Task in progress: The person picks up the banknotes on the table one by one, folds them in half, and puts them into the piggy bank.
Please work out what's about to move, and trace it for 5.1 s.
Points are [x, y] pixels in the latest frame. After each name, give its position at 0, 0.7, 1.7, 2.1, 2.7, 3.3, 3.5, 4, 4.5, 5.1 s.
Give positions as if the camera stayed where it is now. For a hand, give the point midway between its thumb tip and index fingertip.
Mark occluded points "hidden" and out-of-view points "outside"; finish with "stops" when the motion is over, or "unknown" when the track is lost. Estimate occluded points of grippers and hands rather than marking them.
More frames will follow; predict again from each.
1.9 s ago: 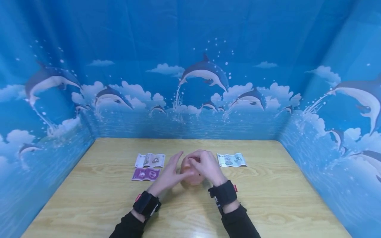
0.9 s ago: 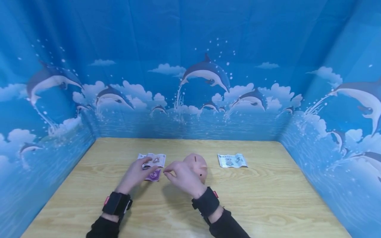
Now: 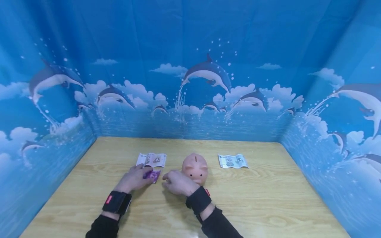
purple banknote: [151, 175] [151, 181] [154, 169] [156, 167] [159, 170] [162, 164] [162, 164] [163, 161] [165, 158] [165, 153]
left hand: [152, 175] [148, 176] [152, 170] [157, 166] [162, 169] [161, 165] [160, 162] [158, 157] [160, 155] [163, 157]
right hand: [161, 183] [159, 191] [160, 169] [164, 164] [164, 163] [167, 159] [168, 158] [170, 156] [170, 154] [166, 156]

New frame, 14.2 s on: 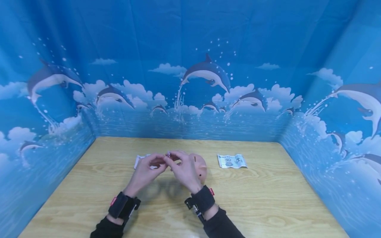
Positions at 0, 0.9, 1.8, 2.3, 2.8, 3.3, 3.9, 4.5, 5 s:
purple banknote: [168, 155] [170, 155] [180, 155] [188, 152] [190, 153] [195, 151] [198, 151] stops
left hand: [167, 162] [168, 163] [179, 162] [187, 156] [188, 158] [191, 160] [195, 164] stops
right hand: [164, 157] [166, 159] [176, 158] [184, 154] [186, 155] [191, 153] stops

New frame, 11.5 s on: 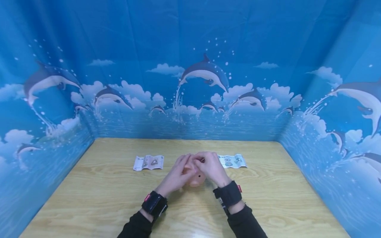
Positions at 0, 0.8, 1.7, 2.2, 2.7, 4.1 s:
pale pink and brown banknote: [148, 163] [148, 163] [148, 163] [148, 163] [148, 163] [150, 173]
left hand: [193, 162] [180, 163] [159, 166] [153, 169] [153, 172] [146, 175]
right hand: [191, 160] [187, 159] [172, 166] [159, 176] [160, 179] [157, 188]

